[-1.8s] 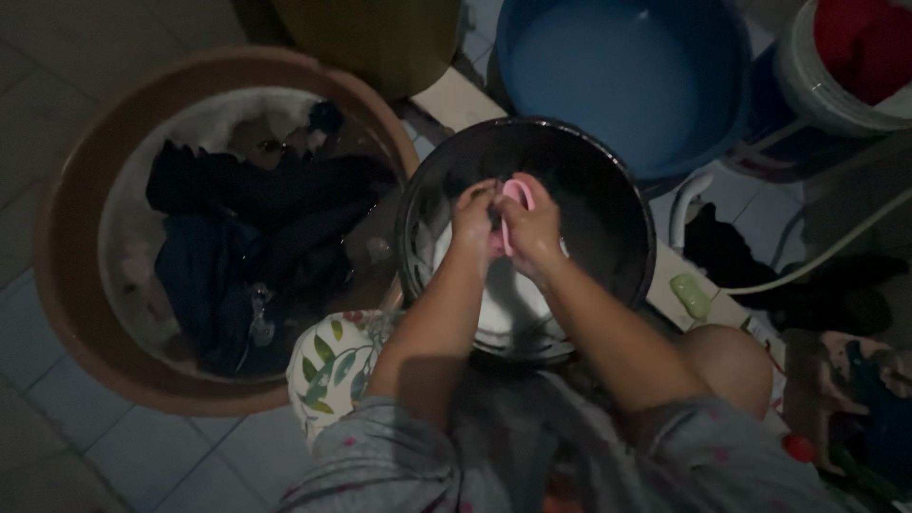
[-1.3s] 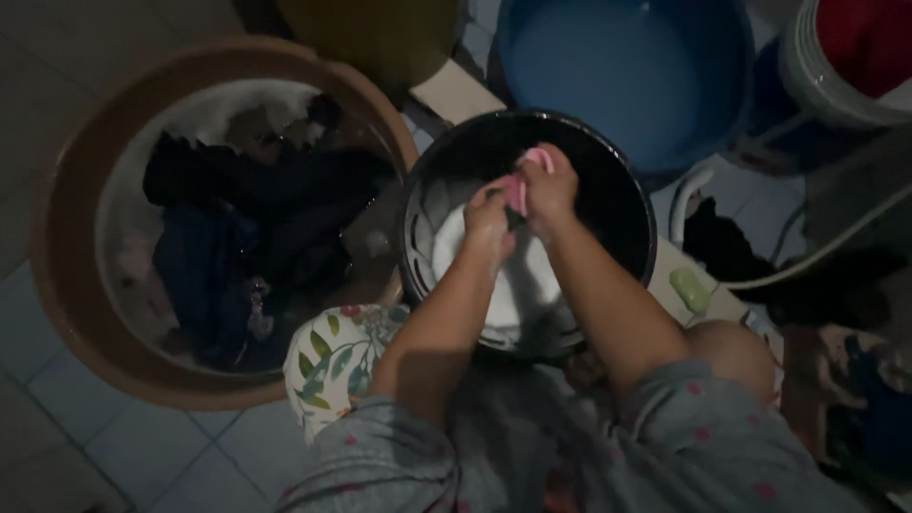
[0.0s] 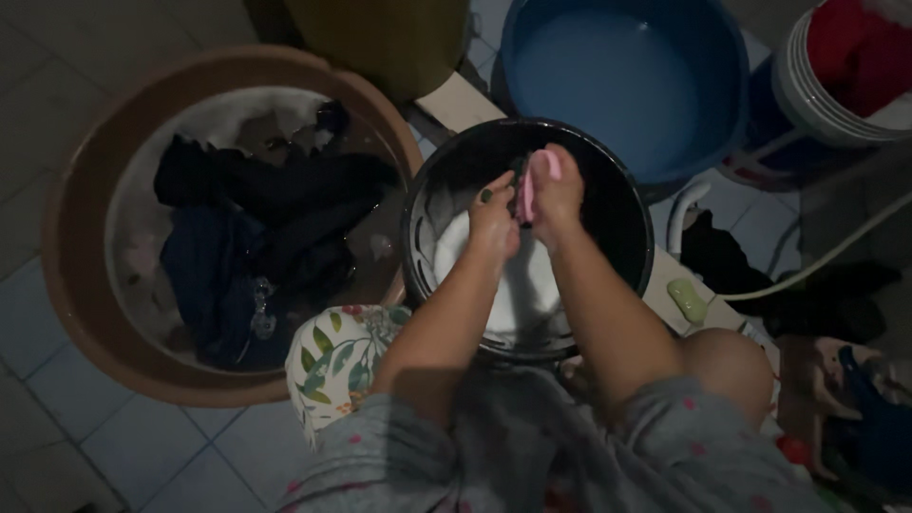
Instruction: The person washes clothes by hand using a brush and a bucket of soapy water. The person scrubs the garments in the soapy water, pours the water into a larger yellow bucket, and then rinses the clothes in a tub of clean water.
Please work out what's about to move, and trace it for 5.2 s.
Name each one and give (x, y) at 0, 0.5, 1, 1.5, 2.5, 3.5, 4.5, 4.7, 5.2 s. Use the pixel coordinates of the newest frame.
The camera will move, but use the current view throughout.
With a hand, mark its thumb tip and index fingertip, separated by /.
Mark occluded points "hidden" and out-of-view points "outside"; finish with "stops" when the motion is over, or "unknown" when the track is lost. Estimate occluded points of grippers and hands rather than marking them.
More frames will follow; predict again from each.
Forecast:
pink scrub brush: (536, 180) (522, 206) (510, 211) (526, 191) (531, 193) (518, 265) (521, 198) (517, 201) (522, 221)
small dark green cloth: (516, 202) (514, 213) (512, 223) (510, 232) (513, 240) (504, 182) (481, 187) (478, 182) (488, 175)
left hand: (509, 188)/(512, 175) (504, 176)/(505, 188) (497, 182)/(504, 187) (501, 193)/(506, 194) (497, 198)/(505, 203) (474, 153)/(502, 167) (507, 176)/(519, 172) (515, 183)/(519, 185) (508, 191)/(511, 184)
right hand: (532, 163)/(542, 149) (513, 191)/(525, 170) (514, 183)/(519, 173) (518, 181)/(518, 173) (513, 190)/(521, 176) (527, 242)/(516, 247) (522, 197)/(530, 160) (513, 202)/(516, 167) (511, 224)/(522, 184)

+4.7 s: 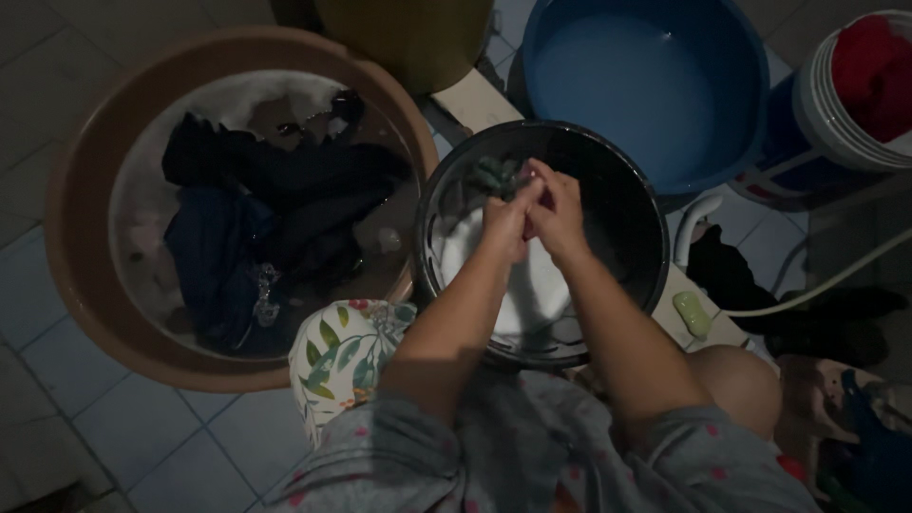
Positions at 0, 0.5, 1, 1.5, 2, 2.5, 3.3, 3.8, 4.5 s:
pink scrub brush: (532, 200) (534, 220) (568, 183) (546, 188) (733, 159) (688, 214) stops
small dark green cloth: (494, 178) (504, 171) (532, 164) (514, 166) (531, 209) (506, 249) hidden hidden (536, 209)
left hand: (532, 181)/(535, 184) (523, 189)/(526, 182) (541, 193)/(537, 188) (534, 186)/(533, 184) (535, 209)/(519, 214) (535, 260)/(519, 264) (518, 236)/(508, 240) (513, 236)/(504, 238) (543, 200)/(538, 198)
right hand: (529, 201)/(535, 165) (527, 222)/(540, 183) (554, 179)/(565, 175) (545, 182)/(564, 166) (759, 145)/(781, 113) (751, 188)/(769, 172) (535, 231)/(533, 231) (516, 239)/(514, 242) (548, 203)/(535, 206)

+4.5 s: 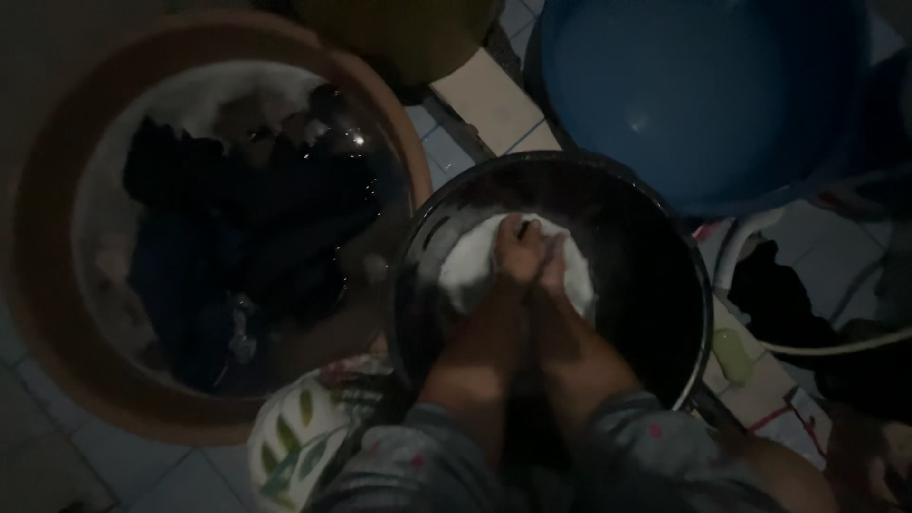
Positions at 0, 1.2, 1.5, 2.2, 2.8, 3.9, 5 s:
small dark green cloth: (527, 232) (486, 285) (489, 281) (510, 231) (459, 237) (445, 199) (239, 237)
black bucket: (549, 296) (549, 296) (549, 296) (549, 296) (549, 296) (549, 296) (528, 258)
left hand: (534, 222)/(529, 219) (472, 245)/(488, 254) (493, 252)/(508, 253) (483, 204)/(501, 207) (425, 219)/(470, 223) (445, 205)/(446, 176) (408, 194)/(393, 191)
right hand: (540, 226)/(527, 228) (476, 280)/(480, 272) (497, 249)/(495, 272) (562, 239)/(512, 218) (431, 234)/(428, 229) (510, 187)/(480, 179) (500, 216)/(479, 208)

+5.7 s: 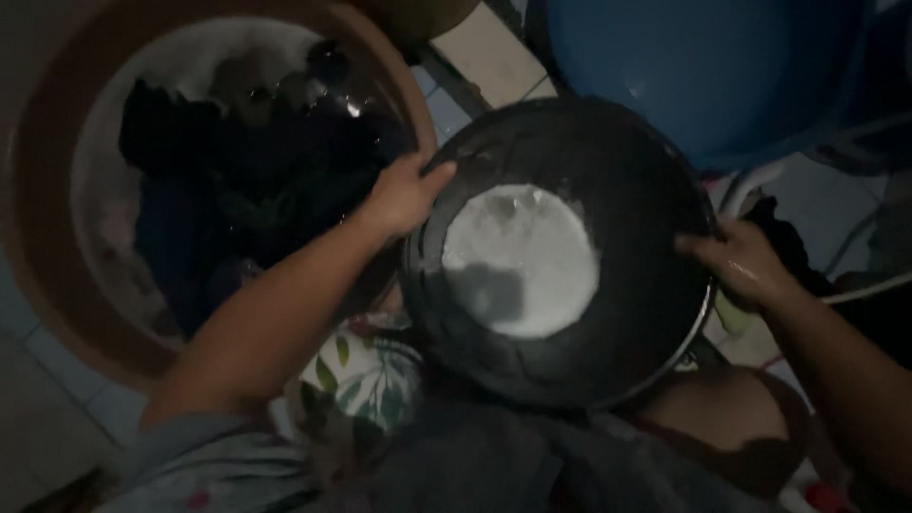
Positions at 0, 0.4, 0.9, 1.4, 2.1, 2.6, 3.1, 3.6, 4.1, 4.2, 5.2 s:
black bucket: (560, 254) (562, 268) (544, 241) (650, 156) hidden outside hidden outside outside outside outside
left hand: (451, 166)/(432, 167) (476, 178)/(458, 193) (462, 171)/(443, 175) (481, 32)/(457, 36) outside outside outside outside outside outside outside
right hand: (681, 241)/(690, 235) (690, 259)/(674, 269) (651, 266)/(651, 251) (852, 222)/(835, 208) unknown

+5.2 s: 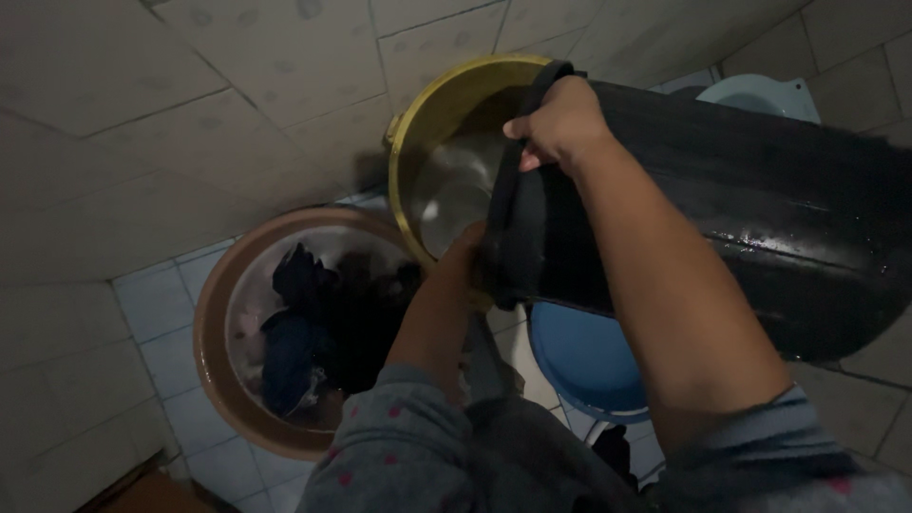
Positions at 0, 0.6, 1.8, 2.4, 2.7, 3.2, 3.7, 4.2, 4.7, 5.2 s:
black bucket: (705, 217) (682, 204) outside (37, 290) (31, 320) (109, 353) stops
navy blue garment: (292, 359) (292, 359) (292, 359) (292, 359) (292, 359) (292, 359) (211, 387) (189, 376) stops
black garment: (335, 296) (335, 296) (335, 296) (335, 296) (335, 296) (335, 296) (275, 285) (246, 298) (282, 273) (316, 259)
left hand: (518, 233)/(513, 221) (511, 245)/(501, 231) outside (86, 362)/(90, 362) (66, 369)/(68, 370) (274, 347)/(247, 321) (292, 363)/(275, 341) (247, 319)/(221, 308) (297, 323)/(286, 320) (301, 348)/(305, 345)
right hand: (509, 123)/(544, 110) (512, 128)/(533, 115) outside/(18, 138) (279, 285)/(282, 285) (335, 303)/(335, 296) (316, 351)/(304, 312) (355, 327)/(346, 312) (269, 267)/(262, 263) (308, 332)/(284, 320) (320, 314)/(305, 304)

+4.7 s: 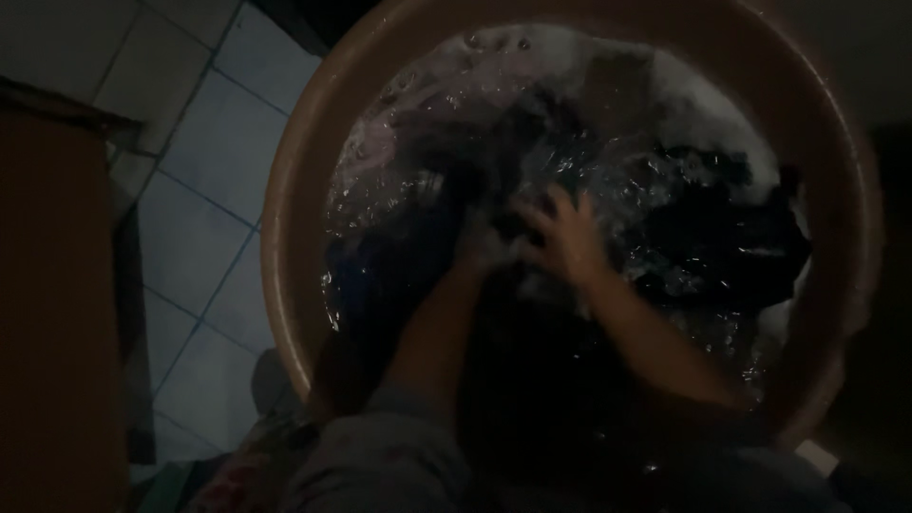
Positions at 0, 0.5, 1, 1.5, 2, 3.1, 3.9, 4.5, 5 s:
black bucket: (316, 17) (316, 17) (316, 17) (316, 17) (316, 17) (316, 17) outside (510, 108) (499, 82)
pale pink garment: (392, 128) (392, 128) (384, 163) (488, 229) hidden (500, 246) (548, 410) stops
black garment: (691, 242) (679, 209) (660, 206) (633, 181) (670, 219) stops
left hand: (518, 220)/(507, 192) (493, 268)/(495, 261) (447, 195)/(446, 191) (494, 183)/(511, 174) (741, 282)/(886, 190) (494, 237)/(494, 221) outside outside (606, 31)/(559, 61)
right hand: (521, 259)/(516, 207) (544, 234)/(540, 193) (530, 331)/(526, 271) (554, 312)/(549, 288) (622, 207)/(616, 159) (511, 243)/(509, 228) (574, 333)/(583, 312) (553, 279)/(549, 274) (591, 282)/(580, 260)

